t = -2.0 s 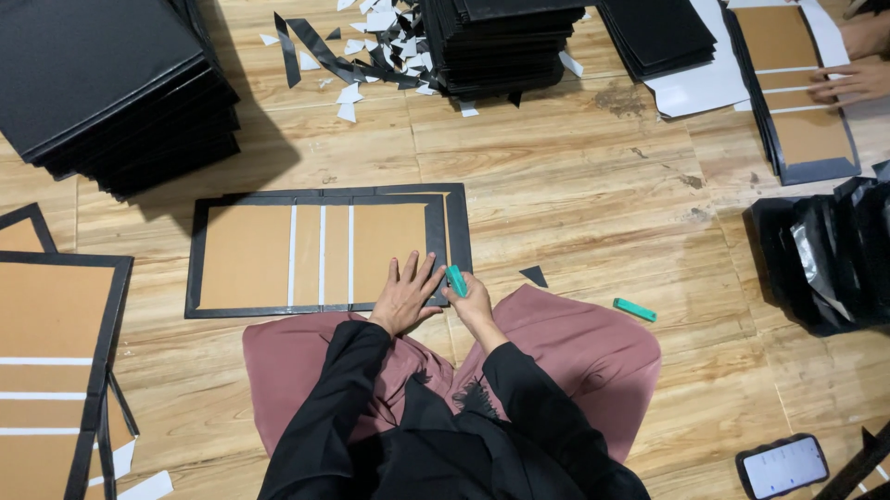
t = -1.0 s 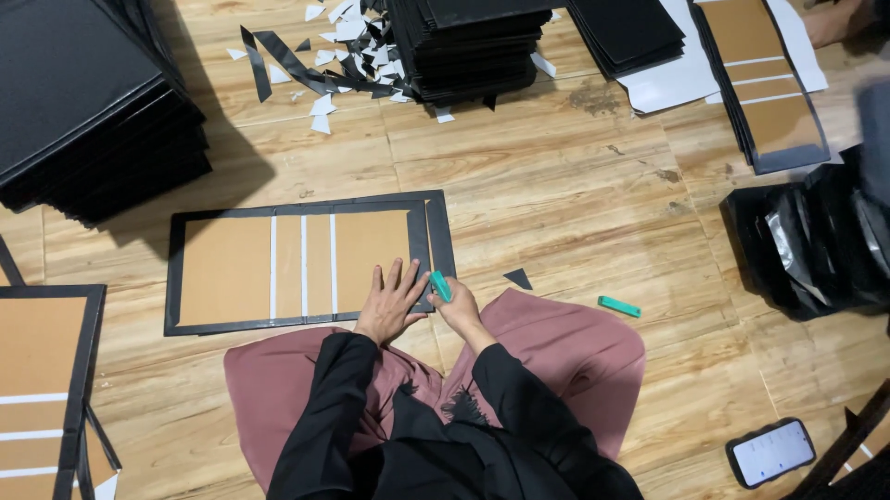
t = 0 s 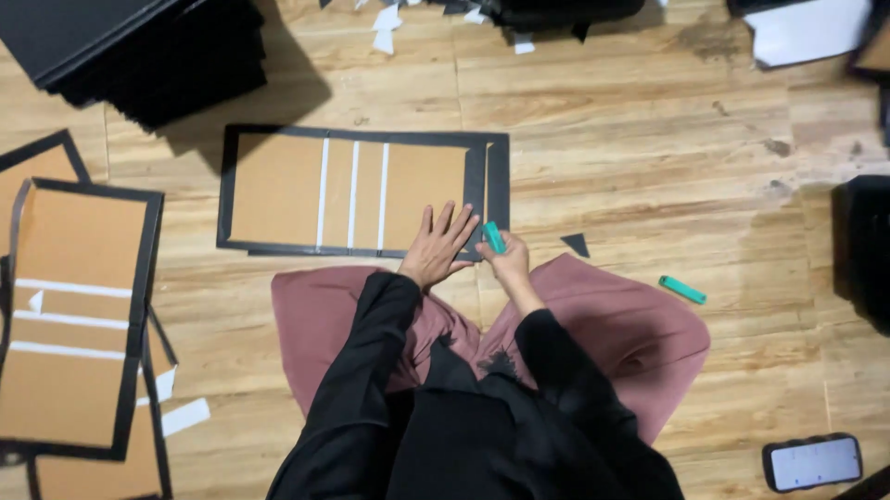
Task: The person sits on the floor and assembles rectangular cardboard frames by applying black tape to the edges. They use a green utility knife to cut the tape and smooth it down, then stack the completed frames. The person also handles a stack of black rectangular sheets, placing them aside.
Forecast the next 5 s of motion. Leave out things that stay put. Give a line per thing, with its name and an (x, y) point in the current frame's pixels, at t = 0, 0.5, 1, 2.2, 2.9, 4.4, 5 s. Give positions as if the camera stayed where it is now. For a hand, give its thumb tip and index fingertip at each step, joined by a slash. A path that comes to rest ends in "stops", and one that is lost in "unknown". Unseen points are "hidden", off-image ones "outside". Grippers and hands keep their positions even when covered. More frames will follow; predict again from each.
green utility knife: (494, 237) (503, 235) (504, 235) (507, 236) (388, 294) (491, 145) (493, 248)
left hand: (472, 265)/(478, 218) (487, 262)/(488, 212) (488, 261)/(489, 213) (491, 261)/(490, 213) (479, 247)/(487, 213) (479, 244)/(473, 196) (469, 240)/(472, 196)
right hand: (478, 244)/(485, 238) (488, 242)/(496, 237) (489, 242)/(496, 237) (492, 245)/(498, 240) (368, 312)/(362, 282) (493, 158)/(498, 145) (494, 257)/(500, 243)

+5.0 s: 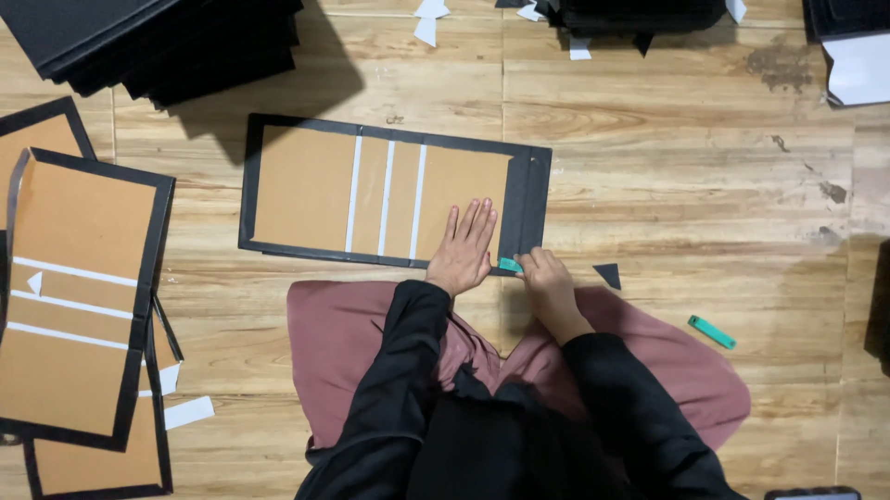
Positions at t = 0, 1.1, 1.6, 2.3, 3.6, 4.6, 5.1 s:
black-edged cardboard folder covers: (391, 196) (391, 198) (386, 204) (386, 203) (456, 228) (445, 212) (428, 200)
green utility knife: (512, 265) (536, 247) (544, 282) (635, 289) stops
left hand: (488, 255)/(497, 210) (488, 256)/(499, 214) (469, 273)/(455, 229) (456, 268)/(436, 229) (338, 209)/(264, 200) (298, 251)/(284, 238) (313, 224)/(286, 213)
right hand: (512, 274)/(519, 260) (540, 261)/(547, 252) (548, 302)/(553, 290) (549, 278)/(548, 258) (580, 297)/(588, 281) (570, 264)/(586, 255) (554, 257)/(569, 247)

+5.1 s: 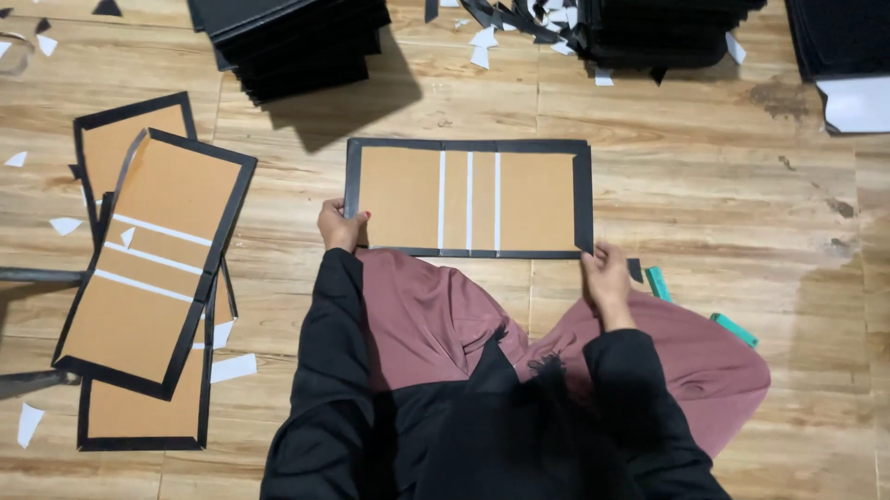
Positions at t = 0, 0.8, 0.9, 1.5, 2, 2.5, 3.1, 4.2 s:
black-edged cardboard folder covers: (470, 199) (451, 196) (448, 195) (433, 199) (428, 201) (426, 197) stops
green utility knife: (658, 285) (658, 285) (658, 285) (658, 285) (657, 279) (657, 273) (586, 226) (556, 211)
left hand: (367, 213)/(344, 203) (341, 213)/(324, 209) (339, 213)/(321, 210) (321, 213)/(303, 209) (318, 211)/(298, 207) (500, 241)/(492, 197) (539, 257)/(532, 204) (539, 259)/(522, 199)
right hand: (584, 254)/(598, 247) (579, 251)/(591, 236) (580, 251)/(591, 235) (566, 261)/(572, 240) (629, 264)/(649, 247) (653, 283)/(668, 273) (589, 238)/(594, 220) (554, 218)/(559, 212)

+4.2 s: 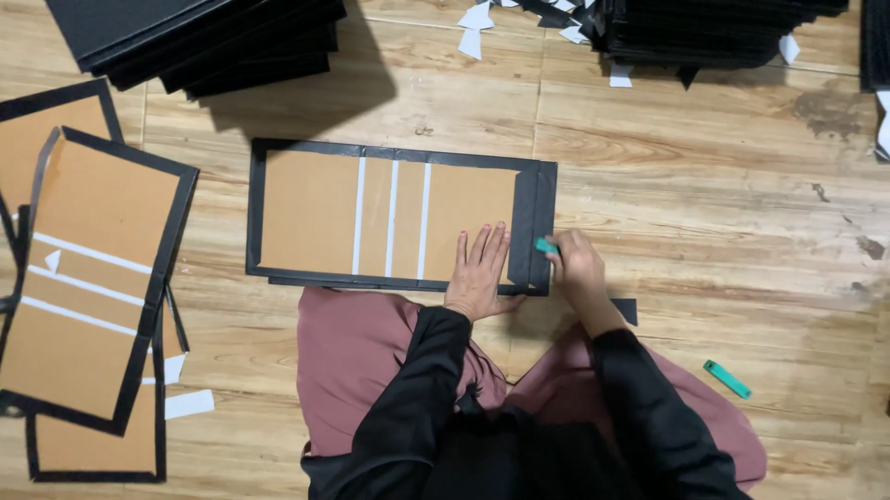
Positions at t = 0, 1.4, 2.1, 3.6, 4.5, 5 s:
green utility knife: (547, 247) (557, 249) (547, 290) (546, 280) (544, 210) (540, 222)
right hand: (544, 253)/(550, 243) (556, 254)/(565, 244) (550, 295)/(554, 277) (549, 285)/(553, 272) (551, 216)/(554, 207) (553, 225)/(557, 217)

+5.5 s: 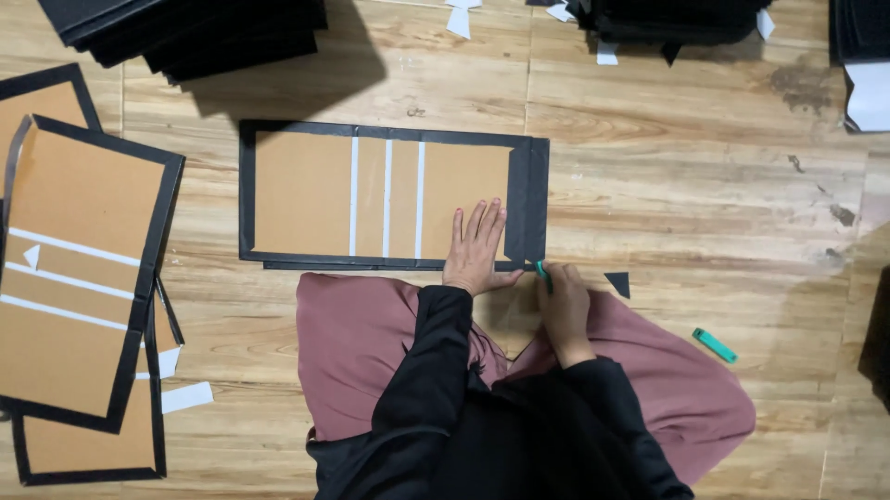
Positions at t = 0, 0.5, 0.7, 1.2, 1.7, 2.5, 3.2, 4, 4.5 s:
black-edged cardboard folder covers: (392, 196) (391, 197) (391, 196) (391, 198) (388, 199) (414, 206) (416, 210) (344, 142) (161, 33)
green utility knife: (541, 271) (538, 150) (536, 182) (539, 219) (559, 254) (588, 308) stops
left hand: (520, 272)/(505, 210) (519, 272)/(503, 209) (518, 273)/(502, 208) (520, 273)/(505, 211) (493, 219)/(472, 186) (292, 232)/(257, 224) (226, 259)/(182, 224) (19, 195)/outside outside
right hand: (537, 279)/(544, 271) (540, 160)/(541, 147) (539, 190)/(539, 178) (536, 220)/(543, 209) (578, 285)/(583, 276) (537, 239)/(557, 217) (539, 250)/(567, 227) (554, 255)/(579, 228) (219, 94)/(157, 102)

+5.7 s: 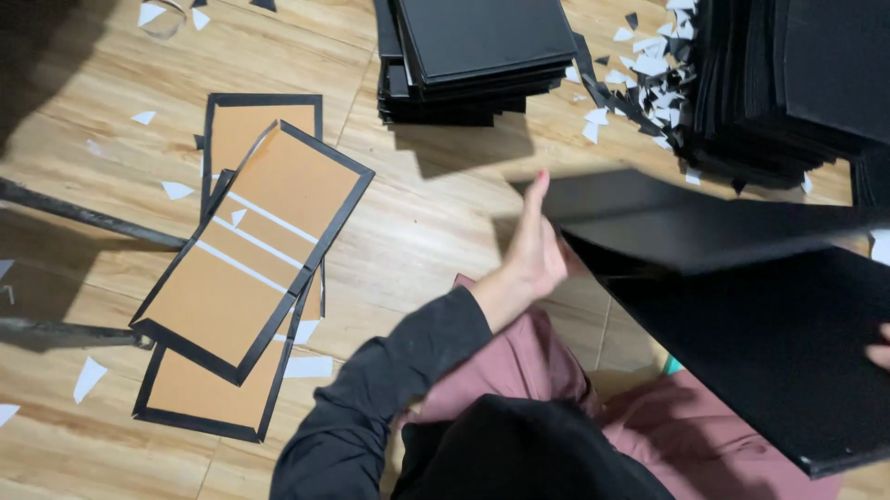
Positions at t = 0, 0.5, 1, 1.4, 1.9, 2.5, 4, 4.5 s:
black-edged cardboard folder covers: (730, 292) (759, 357) (710, 51) (478, 20) (495, 33) (477, 33) stops
green utility knife: (672, 365) (672, 365) (672, 365) (674, 364) (676, 361) (679, 359) outside outside
left hand: (547, 163)/(569, 194) (603, 293)/(595, 290) outside (397, 268)/(384, 247) (424, 313)/(414, 285) (421, 314)/(411, 287) (633, 352)/(613, 292) (632, 356)/(619, 287)

